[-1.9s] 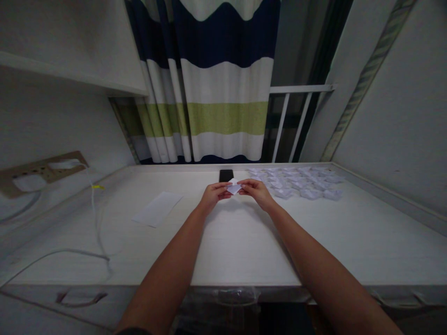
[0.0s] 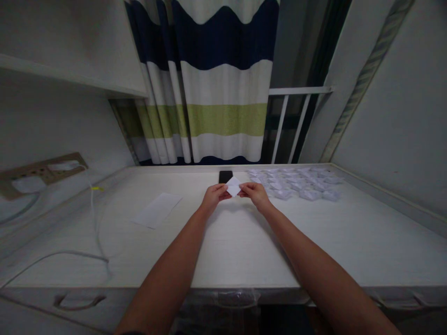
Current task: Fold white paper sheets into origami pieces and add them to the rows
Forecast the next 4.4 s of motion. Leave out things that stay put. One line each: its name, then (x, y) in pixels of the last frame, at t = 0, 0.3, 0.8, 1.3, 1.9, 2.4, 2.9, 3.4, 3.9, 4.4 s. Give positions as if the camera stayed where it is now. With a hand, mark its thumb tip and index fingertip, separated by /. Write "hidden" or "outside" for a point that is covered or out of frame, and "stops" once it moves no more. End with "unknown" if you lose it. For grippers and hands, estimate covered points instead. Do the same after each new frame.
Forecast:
left hand: (230, 186)/(230, 188) (232, 189)/(232, 190) (235, 192)/(234, 194) (234, 191)/(233, 194) (238, 195)/(234, 191) (234, 189)/(232, 190) stops

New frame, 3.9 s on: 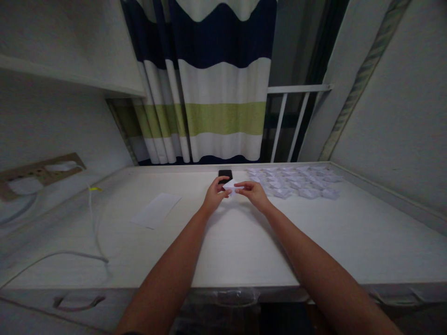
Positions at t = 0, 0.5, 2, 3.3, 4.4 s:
left hand: (233, 191)/(229, 180) (232, 191)/(233, 184) (232, 191)/(233, 184) (231, 191)/(232, 186) (236, 194)/(234, 195)

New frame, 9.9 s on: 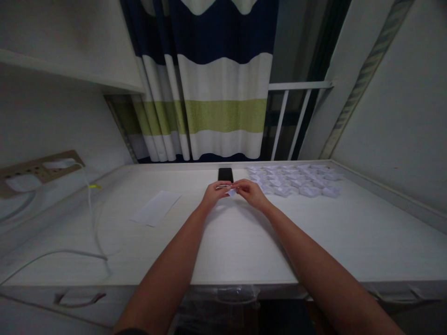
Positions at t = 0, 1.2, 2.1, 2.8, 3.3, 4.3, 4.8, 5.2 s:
left hand: (232, 187)/(231, 184) (236, 194)/(231, 187) (238, 197)/(237, 193) (237, 196)/(236, 197) (238, 195)/(238, 197) (234, 185)/(233, 193) stops

